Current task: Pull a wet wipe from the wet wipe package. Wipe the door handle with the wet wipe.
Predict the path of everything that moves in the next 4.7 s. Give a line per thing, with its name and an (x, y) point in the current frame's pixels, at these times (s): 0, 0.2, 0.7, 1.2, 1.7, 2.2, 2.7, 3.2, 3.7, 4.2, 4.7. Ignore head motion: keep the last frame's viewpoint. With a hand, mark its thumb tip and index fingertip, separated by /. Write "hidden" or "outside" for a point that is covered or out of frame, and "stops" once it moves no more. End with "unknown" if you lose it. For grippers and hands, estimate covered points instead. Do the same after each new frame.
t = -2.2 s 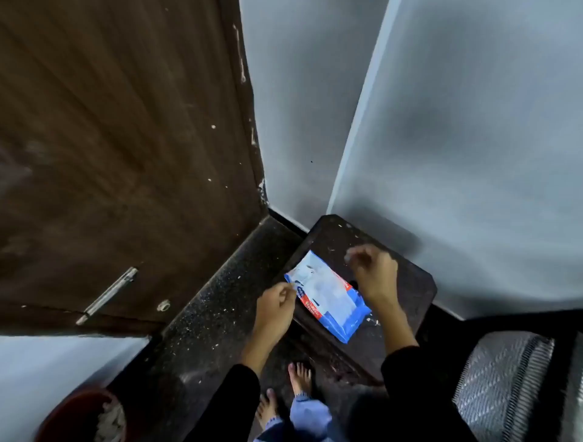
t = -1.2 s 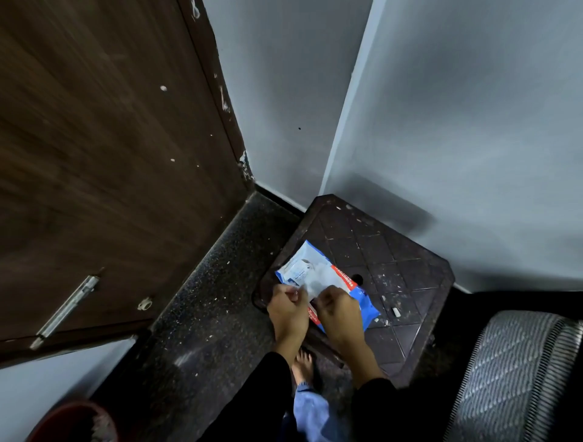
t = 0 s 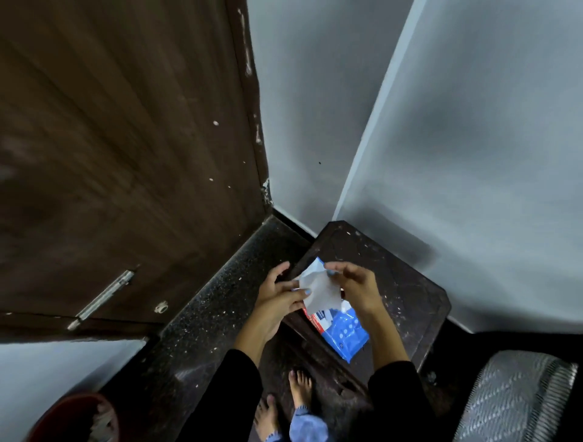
white wet wipe: (320, 291) (281, 279) (99, 279) outside outside outside outside outside outside outside outside
left hand: (309, 295)/(293, 265) (274, 293)/(266, 271) (77, 281)/(66, 291) outside outside outside outside outside outside outside outside
right hand: (334, 277)/(325, 270) (285, 282)/(280, 257) (103, 259)/(118, 255) outside outside outside outside outside outside outside outside

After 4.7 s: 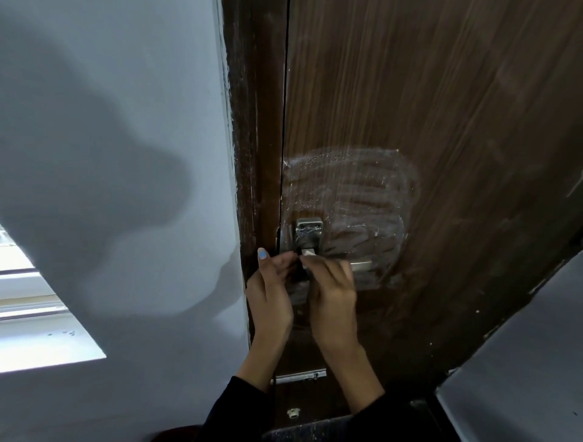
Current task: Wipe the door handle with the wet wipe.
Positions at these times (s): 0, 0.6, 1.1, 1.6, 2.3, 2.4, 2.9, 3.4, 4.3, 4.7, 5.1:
white wet wipe: (314, 267) (322, 278) (338, 264) (314, 256) (305, 264) (310, 270) (307, 235) (304, 245) (310, 228) (305, 228) (297, 235)
left hand: (260, 255)/(295, 252) (292, 251)/(313, 251) (288, 245)/(313, 251) (272, 246)/(301, 248) (266, 240)/(301, 251) (263, 237)/(299, 252) (264, 233)/(297, 253) (264, 233)/(298, 255) (270, 233)/(299, 252) stops
right hand: (314, 277)/(305, 255) (323, 278)/(322, 263) (341, 267)/(347, 249) (309, 291)/(307, 261) (301, 286)/(295, 261) (314, 271)/(308, 249) (316, 250)/(307, 228) (318, 264)/(305, 242) (316, 245)/(311, 225) (314, 245)/(306, 226) (308, 252)/(297, 233)

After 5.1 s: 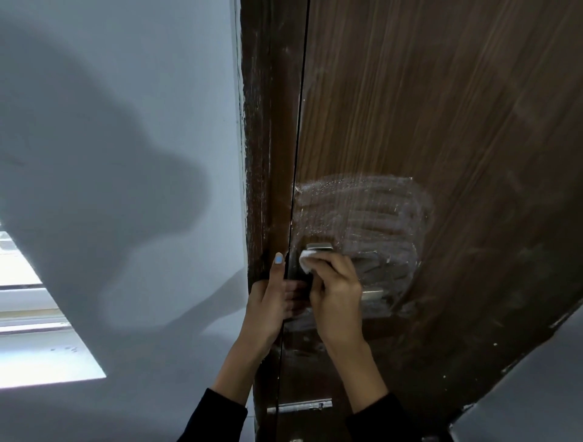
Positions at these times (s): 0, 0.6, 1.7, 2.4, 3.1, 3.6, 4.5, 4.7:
white wet wipe: (306, 261) (319, 252) (315, 242) (315, 245) (311, 273) (323, 294) (298, 282) (302, 292)
left hand: (277, 257)/(308, 279) (274, 259)/(308, 275) (236, 236)/(277, 246) (265, 239)/(261, 212) (265, 186)/(240, 146) (261, 220)/(239, 188) (255, 246)/(244, 208) (250, 262)/(241, 223)
right hand: (317, 278)/(306, 259) (329, 268)/(320, 249) (312, 257)/(307, 246) (320, 266)/(313, 244) (326, 284)/(310, 268) (327, 315)/(321, 291) (282, 311)/(297, 286) (276, 320)/(297, 292)

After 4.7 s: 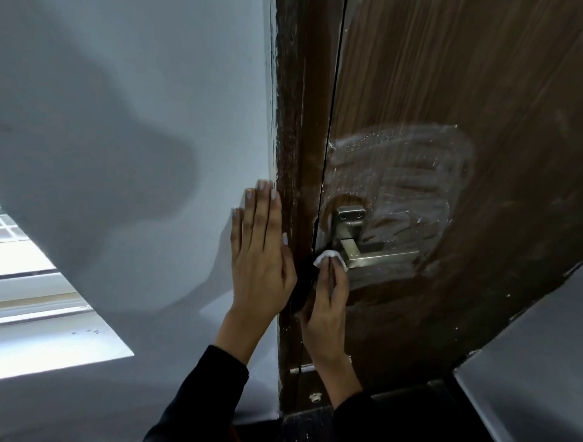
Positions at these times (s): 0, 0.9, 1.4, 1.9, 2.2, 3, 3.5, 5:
white wet wipe: (330, 259) (337, 265) (340, 269) (356, 249) (361, 242) (409, 273) (393, 261) (357, 262)
left hand: (280, 232)/(269, 190) (300, 263)/(307, 234) (308, 255)/(322, 231) (310, 266)/(316, 244) (328, 272)/(329, 249) (342, 267)/(344, 241) (339, 256)/(343, 242) (325, 232)/(331, 224)
right hand: (304, 289)/(326, 260) (311, 292)/(338, 266) (349, 271)/(349, 265) (358, 268)/(360, 255) (351, 266)/(357, 251) (405, 278)/(415, 264) (385, 271)/(394, 255) (358, 270)/(363, 254)

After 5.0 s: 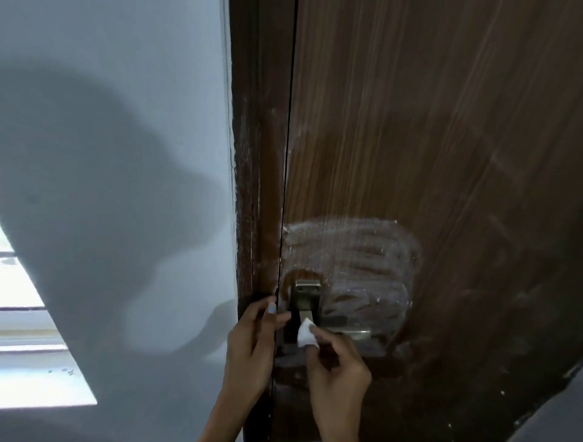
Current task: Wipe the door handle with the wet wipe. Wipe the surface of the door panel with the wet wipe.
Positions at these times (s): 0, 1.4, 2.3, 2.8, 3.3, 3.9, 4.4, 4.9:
white wet wipe: (307, 334) (295, 230) (277, 280) (320, 262) (381, 251) (339, 224) (377, 255) (407, 268)
left hand: (273, 303)/(283, 295) (249, 197)/(225, 153) (248, 206)/(227, 166) (248, 210)/(228, 170) stops
right hand: (310, 342)/(310, 328) (295, 249)/(289, 230) (281, 303)/(266, 287) (326, 286)/(316, 266) (383, 254)/(384, 243) (335, 251)/(334, 224) (365, 289)/(377, 252) (404, 281)/(408, 264)

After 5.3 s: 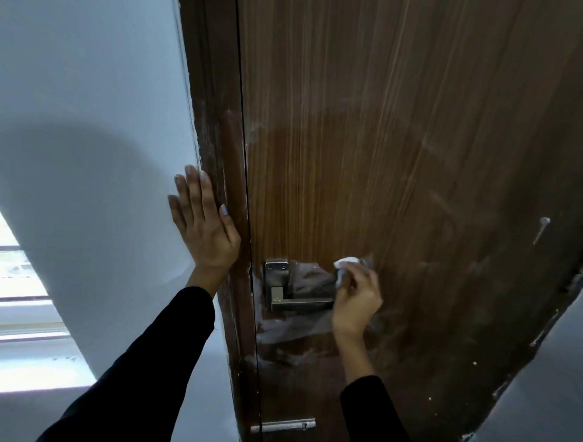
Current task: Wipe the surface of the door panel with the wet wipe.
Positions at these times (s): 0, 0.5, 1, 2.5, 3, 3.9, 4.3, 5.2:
white wet wipe: (344, 266) (318, 257) (300, 260) (346, 274) (363, 284) (308, 279) (347, 291) (365, 276)
right hand: (344, 276)/(342, 263) (321, 269)/(314, 258) (298, 277)/(294, 266) (353, 278)/(345, 267) (366, 287)/(362, 275) (294, 316)/(293, 281) (317, 330)/(330, 294) (368, 283)/(364, 273)

